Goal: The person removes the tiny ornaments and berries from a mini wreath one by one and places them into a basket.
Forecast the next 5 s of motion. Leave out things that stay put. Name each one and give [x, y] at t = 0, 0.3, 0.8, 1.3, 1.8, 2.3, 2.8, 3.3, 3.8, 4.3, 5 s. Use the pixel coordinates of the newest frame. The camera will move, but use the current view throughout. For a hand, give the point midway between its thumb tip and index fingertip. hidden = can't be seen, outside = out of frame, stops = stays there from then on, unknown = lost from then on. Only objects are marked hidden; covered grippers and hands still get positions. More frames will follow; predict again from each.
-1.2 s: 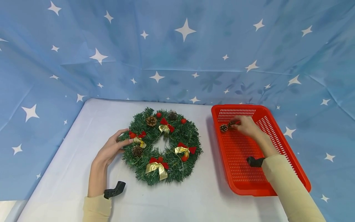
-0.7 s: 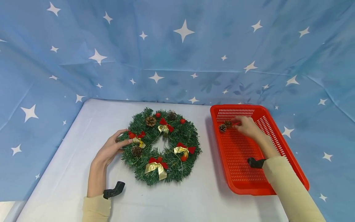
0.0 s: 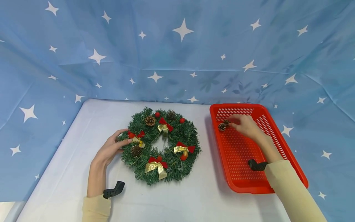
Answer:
right hand: [232, 122] [226, 120] [218, 120] [215, 119] [210, 118] [203, 117] [197, 115] [191, 115] [185, 114] [181, 114] [174, 114]

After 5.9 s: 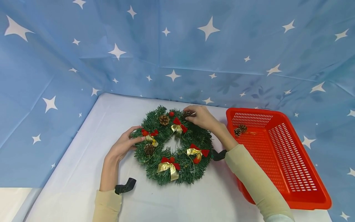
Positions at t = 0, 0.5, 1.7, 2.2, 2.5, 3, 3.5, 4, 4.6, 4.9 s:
small brown pine cone: [188, 114] [190, 113] [203, 117] [209, 117] [215, 117] [224, 118] [230, 118] [234, 118] [240, 121] [245, 125]
right hand: [187, 115] [190, 114] [205, 115] [212, 116] [218, 116] [228, 116] [235, 117] [240, 117] [247, 119] [251, 122]

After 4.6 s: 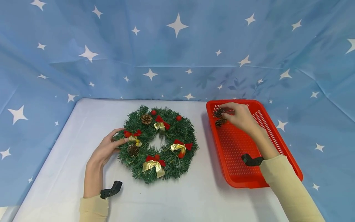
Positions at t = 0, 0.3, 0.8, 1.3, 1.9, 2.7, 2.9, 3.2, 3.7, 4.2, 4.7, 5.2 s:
small brown pine cone: [218, 113] [223, 116] [228, 119] [227, 122] [226, 124] stops
right hand: [224, 111] [228, 113] [233, 117] [232, 120] [230, 122] [230, 120] [228, 120] [225, 120] [215, 119] [209, 118] [202, 118] [196, 116]

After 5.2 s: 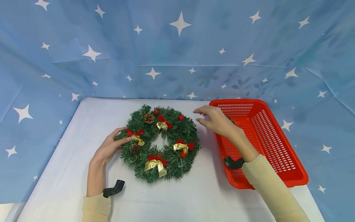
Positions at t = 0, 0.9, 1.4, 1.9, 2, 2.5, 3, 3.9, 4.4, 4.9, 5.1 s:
right hand: [198, 116] [183, 115] [173, 115] [165, 115] [162, 116] [157, 117] [151, 116] stops

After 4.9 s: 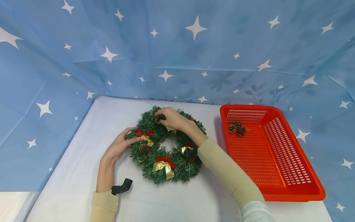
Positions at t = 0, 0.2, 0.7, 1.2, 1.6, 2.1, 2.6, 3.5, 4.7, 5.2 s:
gold-tipped pine cone: [159, 118] [159, 118] [161, 118] [166, 117] [170, 118] [175, 117] [182, 117] [201, 118] [215, 119] [221, 121]
right hand: [159, 119] [159, 119] [160, 118] [164, 118] [168, 118] [173, 119] [180, 119] [201, 118] [217, 120] [223, 122]

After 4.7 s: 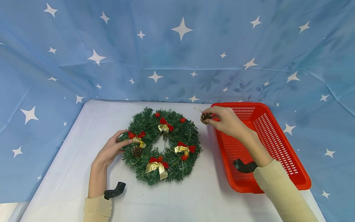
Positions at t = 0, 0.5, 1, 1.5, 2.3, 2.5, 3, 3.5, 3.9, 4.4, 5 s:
gold-tipped pine cone: [205, 118] [210, 119] [217, 120] [225, 119] [236, 119] [239, 119] [240, 121] [241, 121] [242, 122] stops
right hand: [207, 118] [213, 120] [219, 120] [228, 118] [238, 118] [241, 118] [242, 120] [244, 121] stops

